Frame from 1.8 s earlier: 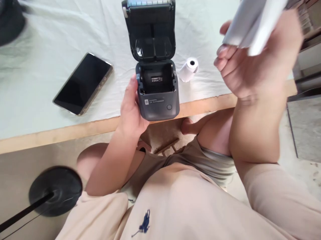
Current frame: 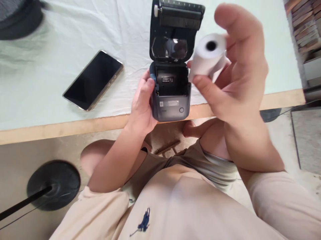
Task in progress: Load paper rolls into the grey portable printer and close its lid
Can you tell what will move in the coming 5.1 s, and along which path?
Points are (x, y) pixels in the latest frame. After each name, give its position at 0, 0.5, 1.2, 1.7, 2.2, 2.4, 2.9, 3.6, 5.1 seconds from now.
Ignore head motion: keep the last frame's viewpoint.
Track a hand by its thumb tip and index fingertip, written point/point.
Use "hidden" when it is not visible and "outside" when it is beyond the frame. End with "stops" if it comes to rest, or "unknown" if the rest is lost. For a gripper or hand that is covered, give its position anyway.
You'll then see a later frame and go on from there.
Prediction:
thick white paper roll with small core: (208, 57) (172, 92) (172, 103) (176, 107) (173, 98) (179, 76) (175, 85) (260, 38) (200, 79)
thin white paper roll with wide black core: (229, 56) (229, 56) (229, 56) (229, 56) (229, 56) (229, 56) (229, 56) (229, 56) (236, 53)
left hand: (156, 70)/(161, 69) (159, 76)/(159, 69) (174, 97)/(157, 70) (153, 83)/(156, 69) (149, 78)/(156, 78) (154, 78)/(165, 77) (162, 84)/(163, 74) (159, 82)/(162, 74) (158, 79)/(164, 72)
right hand: (193, 82)/(200, 38) (177, 97)/(175, 99) (180, 79)/(180, 52) (181, 84)/(179, 66) (181, 88)/(185, 61) (191, 62)/(202, 55) (195, 64)/(200, 66) (238, 53)/(239, 34) (229, 56)/(233, 33)

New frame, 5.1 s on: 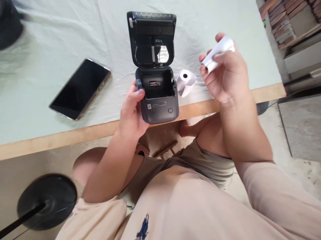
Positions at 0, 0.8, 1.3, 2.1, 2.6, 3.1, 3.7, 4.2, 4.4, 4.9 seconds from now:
grey portable printer: (157, 88) (155, 89) (156, 91) (158, 94) (158, 92) (159, 91) (162, 93) (162, 91) stops
thin white paper roll with wide black core: (218, 55) (156, 94) (157, 95) (164, 108) (156, 94) (158, 92) hidden (207, 66) stops
left hand: (144, 84)/(150, 78) (144, 86)/(145, 79) (157, 97)/(148, 80) (140, 87)/(143, 76) (129, 82)/(143, 85) (123, 73)/(146, 85) (125, 74)/(153, 82) (125, 71)/(153, 81) (125, 72)/(151, 79) (126, 71)/(149, 82)
right hand: (212, 58)/(213, 37) (163, 97)/(159, 100) (181, 51)/(175, 8) (167, 91)/(165, 81) (192, 43)/(200, 57) (181, 81)/(177, 71) (224, 51)/(228, 14) (196, 70)/(206, 60) (211, 63)/(223, 43) (179, 81)/(175, 65)

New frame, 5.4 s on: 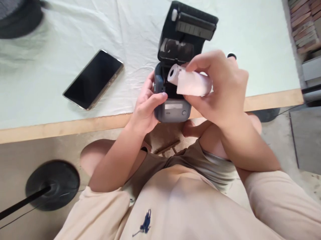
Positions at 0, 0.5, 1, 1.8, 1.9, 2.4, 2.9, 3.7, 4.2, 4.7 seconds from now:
grey portable printer: (173, 88) (170, 87) (172, 87) (173, 91) (174, 91) (173, 87) (178, 89) (171, 81) (172, 81) (173, 83)
thick white paper roll with small core: (189, 80) (172, 91) (174, 93) (175, 108) (175, 108) (175, 88) (181, 92) (197, 70) (200, 73) (200, 73)
thin white paper roll with wide black core: (231, 57) (231, 57) (231, 57) (231, 57) (231, 57) (231, 57) (231, 57) (231, 57) (222, 62) hidden
left hand: (168, 89)/(165, 71) (161, 78)/(162, 75) (175, 96)/(164, 75) (155, 81)/(157, 74) (155, 82)/(158, 72) (157, 78)/(162, 78) (169, 88)/(165, 72) (155, 78)/(164, 71) (157, 77)/(165, 71) (164, 80)/(167, 72)
right hand: (181, 87)/(180, 77) (177, 98)/(176, 99) (210, 57)/(220, 12) (179, 88)/(176, 64) (181, 99)/(177, 65) (210, 44)/(217, 57) (185, 96)/(174, 79) (189, 83)/(191, 65) (207, 70)/(217, 43) unknown

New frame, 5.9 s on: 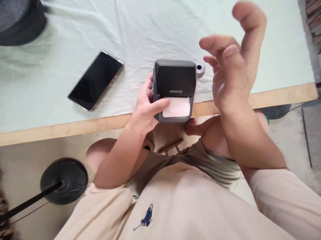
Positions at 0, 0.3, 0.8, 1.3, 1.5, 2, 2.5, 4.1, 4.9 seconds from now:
grey portable printer: (175, 90) (176, 91) (176, 93) (174, 90) (172, 89) (169, 86) (173, 86) (172, 81) (172, 82)
thin white paper roll with wide black core: (177, 106) (177, 109) (178, 110) (175, 107) (173, 106) (170, 87) (174, 90) (238, 56) (236, 48)
left hand: (171, 96)/(166, 78) (173, 99)/(166, 70) (158, 81)/(168, 72) (155, 82)/(156, 84) (153, 82)/(153, 86) (156, 76)/(163, 75) (166, 82)/(169, 79) (153, 72)/(169, 73) (155, 68)/(173, 70)
right hand: (223, 54)/(225, 9) (182, 92)/(175, 67) (177, 95)/(170, 78) (188, 97)/(186, 71) (184, 93)/(189, 65) (195, 63)/(187, 64) (179, 86)/(172, 80) (224, 62)/(224, 55) (231, 55)/(232, 39)

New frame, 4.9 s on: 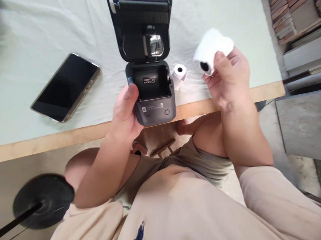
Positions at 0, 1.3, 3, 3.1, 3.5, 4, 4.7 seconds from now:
thick white paper roll with small core: (179, 75) (179, 75) hidden hidden (152, 90) (149, 93) (158, 108)
thin white paper roll with wide black core: (213, 51) hidden hidden hidden hidden hidden (202, 63)
left hand: (130, 74)/(151, 76) (130, 78)/(146, 86) (131, 75)/(152, 76) (131, 75)/(152, 74) (135, 82)/(144, 78) (152, 99)/(143, 84) (127, 88)/(127, 87)

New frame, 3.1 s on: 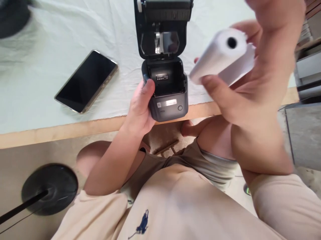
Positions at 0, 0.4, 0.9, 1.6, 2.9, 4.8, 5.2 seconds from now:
thick white paper roll with small core: hidden (169, 86) (165, 89) (171, 105) (174, 91) (188, 74) (188, 74)
thin white paper roll with wide black core: hidden hidden hidden (221, 63) hidden (221, 41) (167, 74)
left hand: (150, 71)/(168, 72) (154, 78)/(161, 75) (167, 95)/(158, 81) (144, 84)/(144, 84) (161, 85)/(164, 78) (144, 76)/(158, 76) (152, 81)/(157, 76)

